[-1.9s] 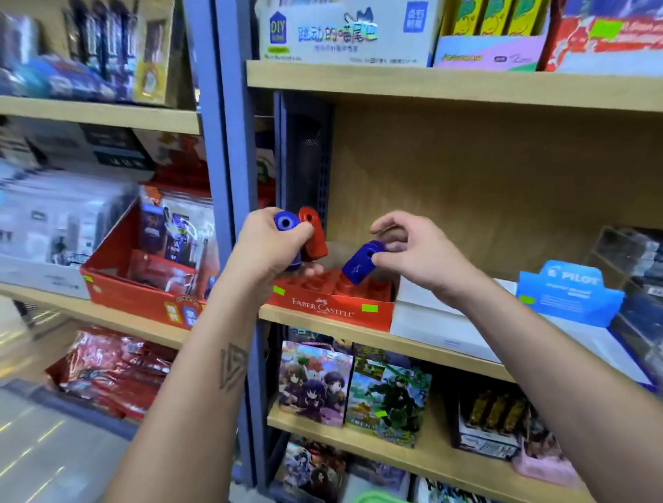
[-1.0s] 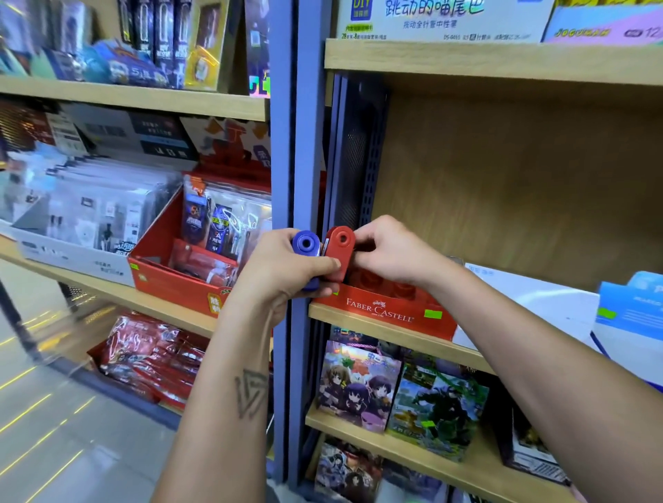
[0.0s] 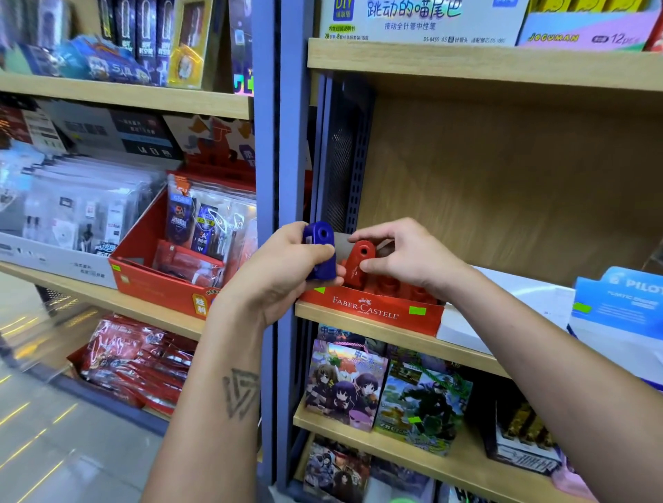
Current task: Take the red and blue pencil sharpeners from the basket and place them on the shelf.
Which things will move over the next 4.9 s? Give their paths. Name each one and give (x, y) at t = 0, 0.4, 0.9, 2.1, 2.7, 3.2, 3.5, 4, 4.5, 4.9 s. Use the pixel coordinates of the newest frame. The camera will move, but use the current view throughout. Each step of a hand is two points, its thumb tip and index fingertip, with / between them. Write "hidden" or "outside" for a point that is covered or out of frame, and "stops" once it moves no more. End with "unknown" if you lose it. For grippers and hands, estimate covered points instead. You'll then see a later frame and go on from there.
blue pencil sharpener: (320, 250) (327, 261) (345, 235) (332, 258) (327, 252) stops
left hand: (328, 251)/(331, 242) (331, 266)/(326, 253) (351, 252)/(341, 234) (301, 270)/(325, 251) (416, 366)/(430, 381) outside outside outside outside outside
right hand: (359, 266)/(347, 239) (355, 281)/(354, 257) (344, 208)/(351, 222) (351, 245)/(323, 242) (450, 377)/(433, 380) outside outside outside outside outside

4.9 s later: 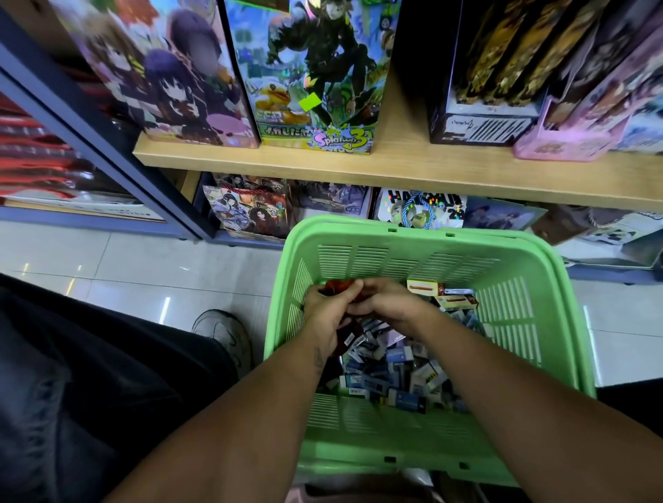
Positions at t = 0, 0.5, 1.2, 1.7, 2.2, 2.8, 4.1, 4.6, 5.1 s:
red pencil sharpener: (366, 286) (400, 265) outside hidden hidden hidden hidden hidden hidden
red pencil sharpener: (337, 287) (373, 269) outside hidden hidden hidden hidden hidden hidden
black pencil sharpener: hidden (353, 258) outside hidden hidden hidden hidden hidden hidden
left hand: (364, 282)/(343, 286) (405, 278)/(382, 248) outside unknown
right hand: (352, 315)/(343, 297) (405, 283)/(386, 258) outside unknown

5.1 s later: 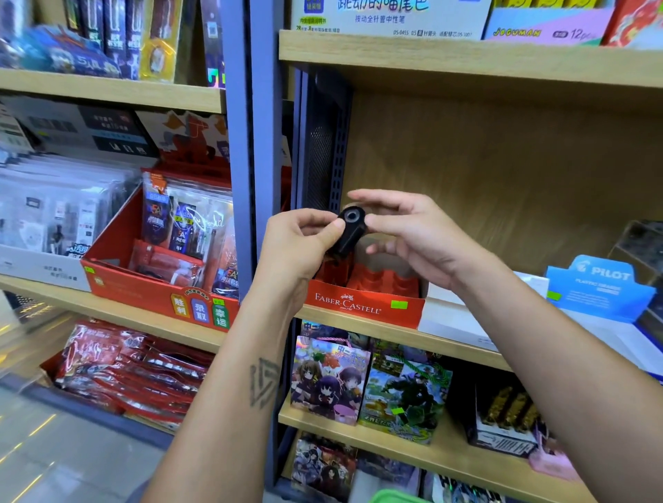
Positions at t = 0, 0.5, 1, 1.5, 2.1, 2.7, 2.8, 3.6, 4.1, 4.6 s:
black pencil sharpener: (347, 231) (383, 264) (372, 275) stops
blue pencil sharpener: outside outside outside outside outside outside outside outside outside (447, 416)
black pencil sharpener: hidden hidden hidden hidden outside outside outside outside outside (438, 417)
left hand: (339, 223)/(339, 222) (340, 248)/(347, 250) (321, 262)/(347, 255) (404, 337)/(430, 348) outside outside outside outside outside (460, 439)/(439, 405)
right hand: (367, 225)/(352, 201) (367, 256)/(380, 241) (386, 258)/(366, 253) (450, 344)/(424, 340) outside outside outside outside outside (456, 449)/(453, 387)

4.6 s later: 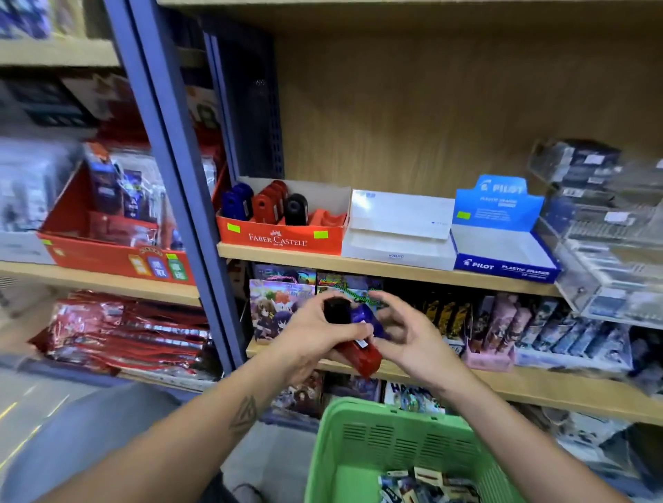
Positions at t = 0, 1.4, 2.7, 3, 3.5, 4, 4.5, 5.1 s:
blue pencil sharpener: (367, 320) (328, 208) stops
red pencil sharpener: (359, 354) (282, 194) (313, 168) (324, 189) (323, 187) (327, 189) (327, 188) (326, 195)
black pencil sharpener: (338, 311) (232, 155) (241, 151) (258, 162) (261, 163) (266, 165) (269, 168) (277, 169)
left hand: (369, 332)/(357, 312) (281, 161)/(262, 161) (269, 151)/(270, 149) (282, 163)/(273, 153) (284, 162)/(276, 156) (288, 166)/(280, 157) (293, 169)/(283, 160) (296, 177)/(289, 160)
right hand: (369, 342)/(365, 294) (312, 213)/(329, 204) (320, 170)/(322, 149) (336, 199)/(332, 184) (331, 193)/(328, 179) (333, 194)/(330, 183) (333, 191)/(329, 185) (348, 189)/(326, 196)

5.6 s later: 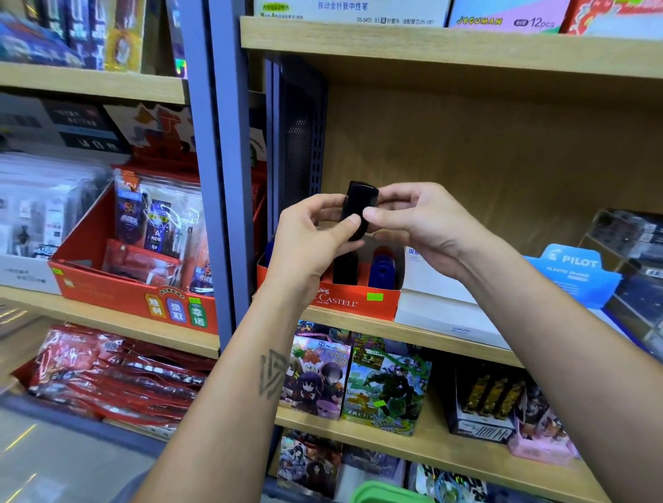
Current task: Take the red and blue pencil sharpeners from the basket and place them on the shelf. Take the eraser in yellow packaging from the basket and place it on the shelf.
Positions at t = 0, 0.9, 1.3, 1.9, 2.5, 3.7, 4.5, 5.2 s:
black pencil sharpener: (358, 208) (366, 217) (357, 244) (354, 241) (351, 241) (353, 252) hidden hidden
left hand: (356, 222)/(352, 204) (336, 228)/(339, 217) (341, 252)/(351, 244) (337, 253)/(346, 241) (337, 258)/(348, 249) (450, 425)/(445, 434) outside outside
right hand: (365, 218)/(363, 201) (371, 207)/(376, 195) (355, 238)/(357, 230) (353, 239)/(359, 233) (350, 241)/(354, 235) (477, 445)/(460, 441) outside outside

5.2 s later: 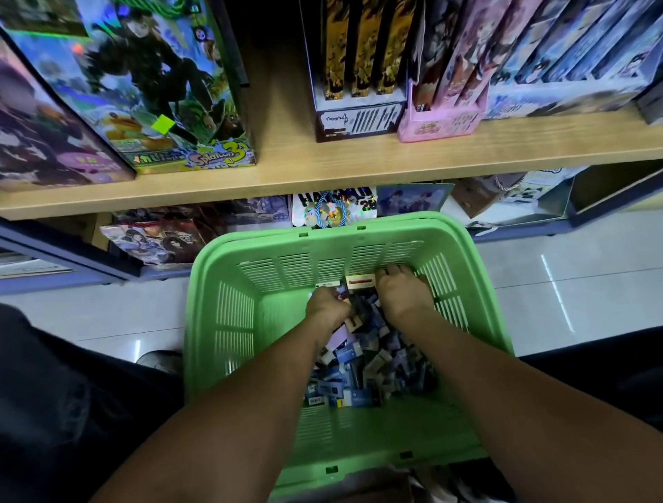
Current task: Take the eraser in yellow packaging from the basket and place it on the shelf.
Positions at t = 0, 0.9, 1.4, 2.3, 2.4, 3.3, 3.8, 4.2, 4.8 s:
erasers in yellow packaging: (359, 281) (306, 324) (296, 327) (297, 341) (296, 362) (305, 322) (307, 324) (303, 336) (285, 338)
eraser in yellow packaging: hidden hidden hidden hidden hidden (336, 385) (336, 385) (334, 386) (335, 335)
left hand: (353, 310)/(351, 305) (315, 301)/(308, 305) (312, 313)/(292, 312) (309, 355)/(293, 328) (314, 360)/(293, 329) (303, 345)/(299, 321) (307, 340)/(303, 331) (313, 358)/(302, 341) (301, 317)/(293, 321)
right hand: (389, 291)/(383, 275) (319, 309)/(309, 311) (335, 311)/(334, 303) (361, 344)/(371, 326) (342, 349)/(359, 329) (352, 405)/(330, 359) (354, 407)/(352, 374) (346, 406)/(348, 386) (350, 331)/(347, 329)

